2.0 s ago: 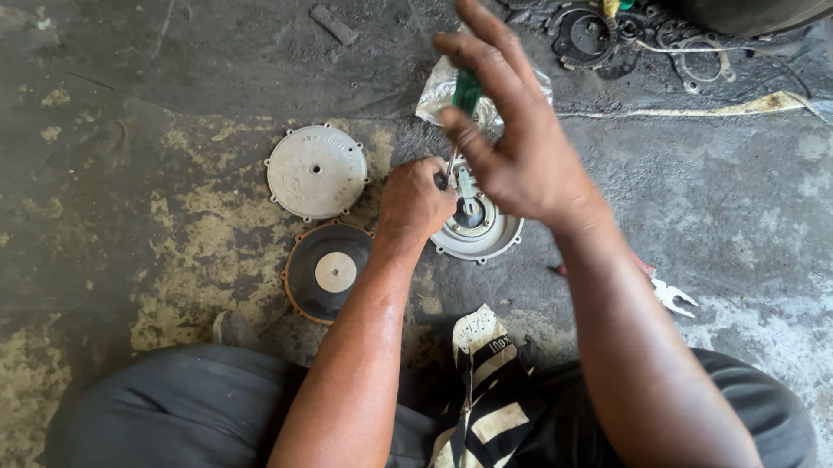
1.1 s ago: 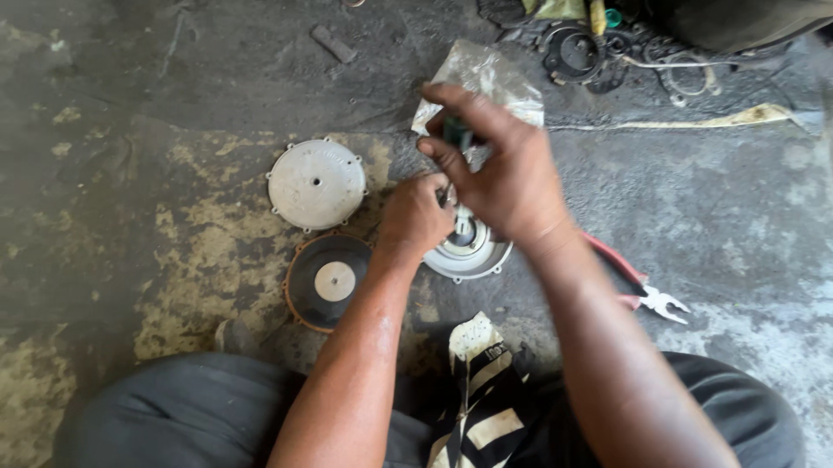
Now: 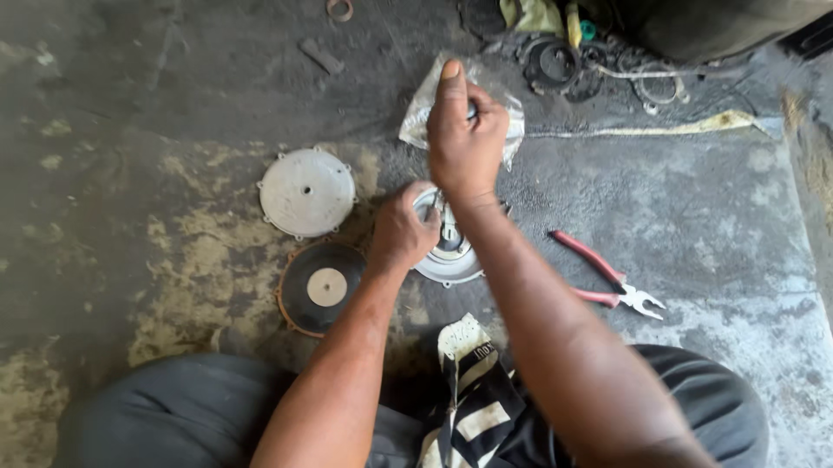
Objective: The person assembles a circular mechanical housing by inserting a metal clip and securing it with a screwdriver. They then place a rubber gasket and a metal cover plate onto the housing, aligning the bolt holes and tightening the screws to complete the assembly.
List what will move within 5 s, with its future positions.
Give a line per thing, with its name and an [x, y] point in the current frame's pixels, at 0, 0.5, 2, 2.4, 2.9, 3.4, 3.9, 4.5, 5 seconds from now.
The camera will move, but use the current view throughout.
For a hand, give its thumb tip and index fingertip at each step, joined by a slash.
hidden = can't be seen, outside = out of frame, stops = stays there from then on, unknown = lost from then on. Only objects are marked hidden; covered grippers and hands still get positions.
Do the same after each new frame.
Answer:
green-handled screwdriver: [463, 130] hidden [574, 292] stops
round metal housing with lever: [448, 237] [442, 224] [446, 233] [449, 228] [452, 228] [467, 235] stops
black rubber diaphragm gasket with metal centre: [327, 286] [327, 286] [466, 179] [483, 279] [494, 253] [515, 250] [513, 252] stops
left hand: [436, 203]/[433, 181] [425, 198]/[421, 173] [467, 190]/[472, 179] [446, 209]/[445, 202] [459, 185]/[451, 182] [456, 196]/[424, 172] [453, 201]/[437, 184] [461, 217]/[433, 175] [431, 234]/[475, 219]
right hand: [448, 65]/[438, 117] [503, 242]/[505, 240] [496, 196]/[510, 179] [492, 277]/[485, 268] [504, 257]/[487, 250] [533, 249]/[520, 243] [531, 248]/[514, 241] [528, 250]/[519, 245] [525, 254]/[513, 247]

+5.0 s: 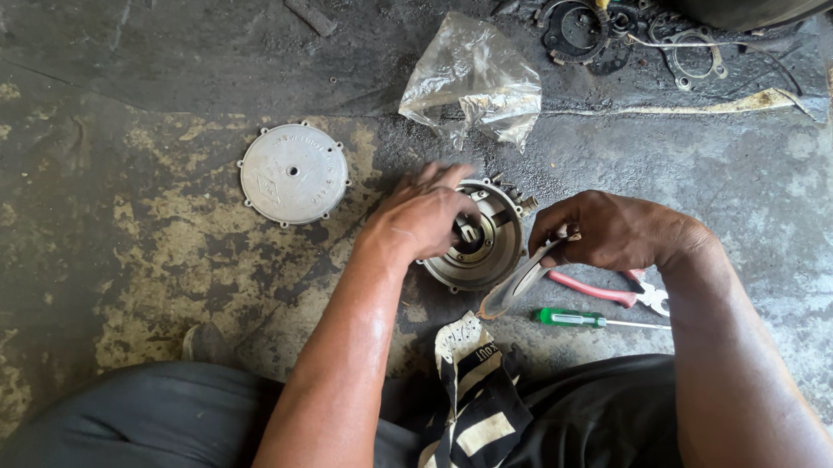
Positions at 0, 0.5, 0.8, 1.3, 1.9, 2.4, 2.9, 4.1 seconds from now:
round metal housing with lever: [470, 235] [472, 233] [471, 233] [464, 231] [483, 146] [496, 141] [499, 152] [506, 157]
black rubber diaphragm gasket with metal centre: [525, 276] [522, 274] [520, 270] [506, 268] [545, 186] [519, 172] [522, 170] [527, 188]
left hand: [431, 235]/[479, 220] [432, 241]/[482, 212] [435, 241]/[481, 211] [426, 226]/[477, 204] [450, 161]/[469, 142] [486, 169]/[503, 108] [494, 180]/[499, 135] [511, 218]/[510, 170]
right hand: [534, 263]/[520, 254] [529, 264]/[517, 249] [529, 255]/[513, 239] [505, 257]/[493, 235] [560, 197]/[551, 189] [530, 199]/[523, 172] [520, 193]/[520, 163] [530, 198]/[524, 172]

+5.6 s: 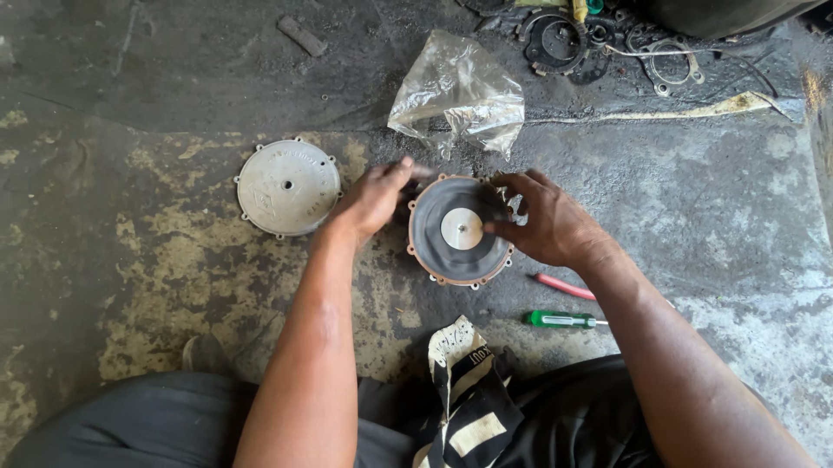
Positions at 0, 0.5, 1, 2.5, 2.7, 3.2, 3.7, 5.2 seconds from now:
left hand: [413, 167]/[430, 174] [418, 207]/[420, 194] [427, 198]/[425, 191] [415, 197]/[417, 195] [417, 195]/[418, 194] [410, 194]/[415, 195] [404, 187]/[416, 191] [418, 201]/[416, 196]
right hand: [488, 225]/[491, 181] [511, 211]/[508, 201] [510, 221]/[509, 206] [498, 195]/[484, 180] [486, 197]/[478, 179] [490, 194]/[482, 179] [493, 186]/[489, 168] [492, 278]/[477, 277]

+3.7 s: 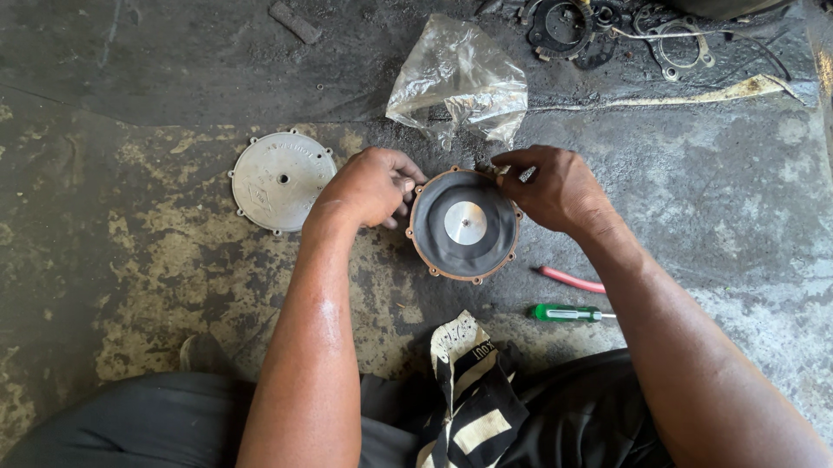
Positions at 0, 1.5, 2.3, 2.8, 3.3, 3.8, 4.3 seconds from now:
black rubber diaphragm gasket with metal centre: [465, 222] [463, 228] [463, 228] [477, 250] stops
round silver cover plate: [284, 181] [284, 181] [284, 181] [283, 177] [315, 147] [499, 188] [476, 236]
left hand: [407, 180]/[420, 183] [422, 195]/[420, 189] [413, 187]/[418, 186] [334, 197]/[251, 127] [359, 186]/[275, 85] [462, 170]/[442, 120] [424, 226]/[414, 202]
right hand: [500, 178]/[495, 159] [499, 274]/[483, 273] [503, 270]/[484, 258] [519, 212]/[524, 196] [532, 168]/[535, 158] [549, 176]/[536, 156] [452, 311]/[513, 177]

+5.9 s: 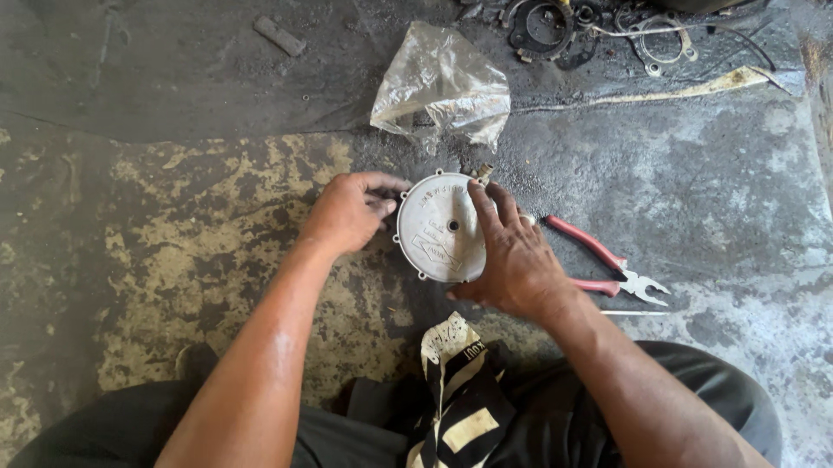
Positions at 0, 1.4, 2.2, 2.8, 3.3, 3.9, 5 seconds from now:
left hand: [394, 207]/[406, 190] [417, 198]/[407, 183] [491, 297]/[465, 180] [489, 292]/[469, 181] stops
right hand: [451, 305]/[474, 174] [532, 193]/[521, 175] [519, 198]/[519, 185] [520, 214]/[519, 201] [521, 218]/[510, 215] [505, 206]/[530, 228] [502, 202]/[528, 223]

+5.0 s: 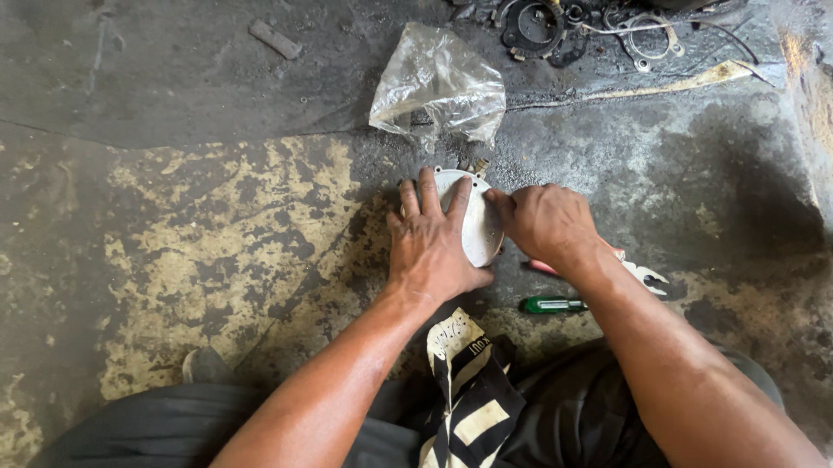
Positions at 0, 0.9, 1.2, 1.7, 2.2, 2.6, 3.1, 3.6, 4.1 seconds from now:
round silver cover plate: [452, 221] [446, 212] [448, 215] [444, 213] [447, 216] [447, 205] [449, 224] [448, 212] [449, 216]
left hand: [487, 283]/[460, 174] [494, 259]/[440, 157] [438, 205]/[390, 153] [464, 283]/[435, 156] [451, 289]/[435, 158] [451, 283]/[437, 153] [453, 294]/[436, 165] [453, 288]/[435, 160] [446, 279]/[421, 152]
right hand: [495, 196]/[521, 216] [513, 182]/[524, 180] [514, 198]/[521, 192] [507, 234]/[504, 227] [498, 243]/[497, 240] [492, 225]/[518, 226] [494, 241]/[516, 235] [493, 235]/[511, 247] [514, 187]/[511, 178]

